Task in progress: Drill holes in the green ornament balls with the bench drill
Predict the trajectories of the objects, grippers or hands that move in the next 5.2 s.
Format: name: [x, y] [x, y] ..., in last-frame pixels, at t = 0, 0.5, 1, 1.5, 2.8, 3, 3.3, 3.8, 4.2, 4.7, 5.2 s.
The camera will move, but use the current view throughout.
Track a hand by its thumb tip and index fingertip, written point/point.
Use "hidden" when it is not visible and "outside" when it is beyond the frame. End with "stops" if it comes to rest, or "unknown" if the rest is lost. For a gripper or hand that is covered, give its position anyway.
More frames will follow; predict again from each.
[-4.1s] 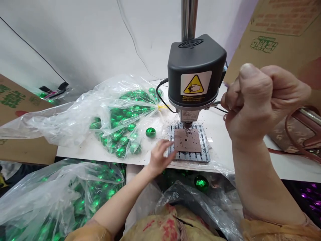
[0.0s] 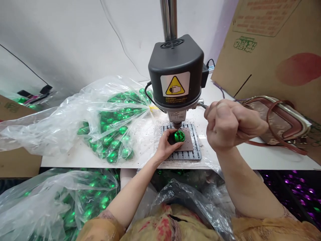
green ornament ball: [179, 137] [179, 137] [179, 136] [181, 183] hidden hidden hidden hidden hidden hidden hidden
green ornament ball: hidden hidden hidden hidden hidden hidden [152, 132] [169, 136] [175, 135] [178, 136] [179, 136]
left hand: [183, 143]/[177, 131] [183, 142]/[177, 131] [183, 142]/[177, 131] [181, 194]/[190, 187] [133, 132]/[129, 128] [132, 132]/[130, 125] [156, 136]/[153, 122] [172, 138]/[168, 130] [179, 139]/[174, 129] [183, 141]/[178, 130] [183, 141]/[178, 130]
right hand: [215, 108]/[229, 130] [208, 123]/[223, 138] [210, 113]/[222, 133] [217, 76]/[228, 111] [219, 83]/[224, 115] [219, 82]/[224, 114] [221, 80]/[226, 113] [221, 79]/[227, 112] [222, 80]/[230, 112] [223, 85]/[227, 116] [214, 110]/[228, 131]

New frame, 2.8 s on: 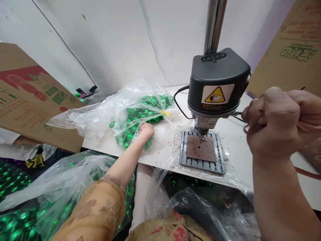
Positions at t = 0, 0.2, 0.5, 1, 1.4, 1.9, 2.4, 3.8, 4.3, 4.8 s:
green ornament ball: hidden hidden [174, 134] [191, 140] [197, 141] [200, 143] [201, 143] [190, 191] hidden hidden
green ornament ball: hidden hidden [167, 127] [167, 127] [167, 127] [167, 127] [167, 127] [167, 127] [166, 127] [194, 138]
metal drill feed lever: [239, 117] [239, 116] [239, 115] [242, 111] [243, 112] [244, 111] [241, 114] stops
left hand: [154, 131]/[151, 127] [154, 131]/[153, 124] [178, 138]/[176, 125] [194, 143]/[190, 135] [201, 146]/[196, 135] [205, 148]/[201, 136] [205, 148]/[201, 137] [190, 204]/[200, 198] [169, 130]/[167, 123] [194, 140]/[188, 133]
right hand: [264, 94]/[267, 125] [265, 93]/[268, 125] [268, 91]/[270, 123] [269, 90]/[271, 123] [270, 91]/[275, 123] [270, 96]/[271, 127] [255, 120]/[269, 143] [274, 76]/[268, 111] [269, 79]/[266, 112] [270, 80]/[273, 116]

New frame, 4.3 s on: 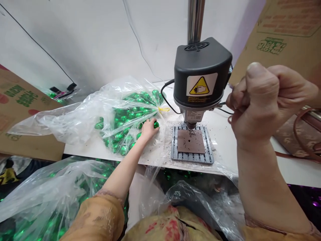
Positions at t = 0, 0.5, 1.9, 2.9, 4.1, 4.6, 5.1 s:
green ornament ball: [155, 125] [183, 133] [194, 136] [192, 151] hidden hidden hidden
green ornament ball: hidden hidden hidden hidden [144, 115] [174, 130] [185, 135]
left hand: [159, 127]/[157, 120] [183, 135]/[178, 129] [196, 143]/[189, 132] [195, 160]/[189, 148] [150, 120]/[151, 114] [174, 127]/[175, 122] [188, 139]/[183, 129]
right hand: [250, 68]/[248, 103] [250, 69]/[254, 106] [236, 114]/[249, 135] [249, 70]/[255, 107] [249, 79]/[252, 113] [249, 80]/[252, 114] [251, 80]/[255, 113]

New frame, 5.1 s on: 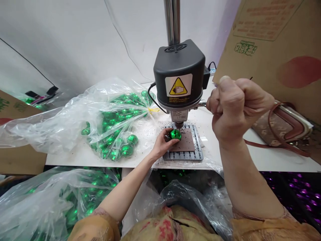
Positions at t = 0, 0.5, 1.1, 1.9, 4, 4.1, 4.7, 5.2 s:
green ornament ball: hidden hidden hidden hidden [144, 118] [143, 119] [163, 134] [174, 134]
metal drill feed lever: [204, 104] [204, 103] [205, 106] [205, 111] [201, 107] [202, 106] [202, 106] [204, 104]
left hand: [178, 139]/[173, 129] [185, 142]/[180, 130] [185, 143]/[179, 131] [185, 142]/[179, 131] [147, 121]/[147, 114] [147, 122]/[146, 117] [166, 135]/[163, 129] [178, 138]/[172, 127]
right hand: [221, 81]/[230, 111] [221, 82]/[229, 112] [216, 110]/[235, 130] [206, 127]/[222, 141] [220, 92]/[228, 118] [220, 92]/[230, 120] [220, 91]/[226, 118] [222, 89]/[224, 118]

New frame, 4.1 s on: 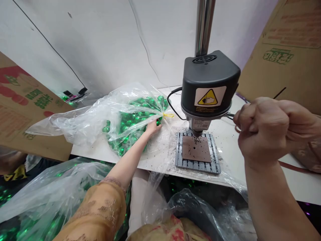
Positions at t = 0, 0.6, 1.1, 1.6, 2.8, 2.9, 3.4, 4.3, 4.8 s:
green ornament ball: [158, 122] [178, 139] [190, 140] [196, 144] [196, 144] [196, 144] [196, 144] hidden hidden
left hand: [161, 125]/[161, 120] [182, 141]/[178, 134] [193, 145]/[188, 133] [201, 151]/[195, 137] [201, 151]/[195, 138] [201, 151]/[195, 138] [201, 150]/[195, 137] [165, 145]/[170, 144] [163, 120]/[166, 115]
right hand: [256, 104]/[266, 134] [257, 103]/[260, 132] [260, 102]/[258, 131] [262, 102]/[259, 130] [240, 133]/[254, 151] [239, 133]/[252, 152] [251, 114]/[256, 140] [259, 90]/[261, 123] [258, 92]/[266, 125]

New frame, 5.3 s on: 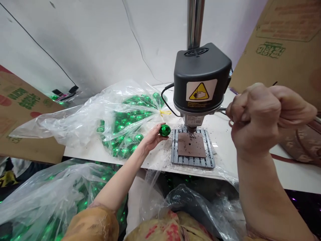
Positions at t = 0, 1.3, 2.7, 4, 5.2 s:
green ornament ball: [165, 131] [185, 135] [191, 140] [191, 140] hidden
left hand: [163, 124]/[166, 124] [188, 139]/[181, 131] [197, 146]/[190, 135] [198, 145]/[189, 135] [152, 118]/[154, 113]
right hand: [250, 89]/[255, 121] [252, 92]/[256, 121] [247, 105]/[251, 132] [246, 98]/[249, 128] [254, 87]/[252, 120]

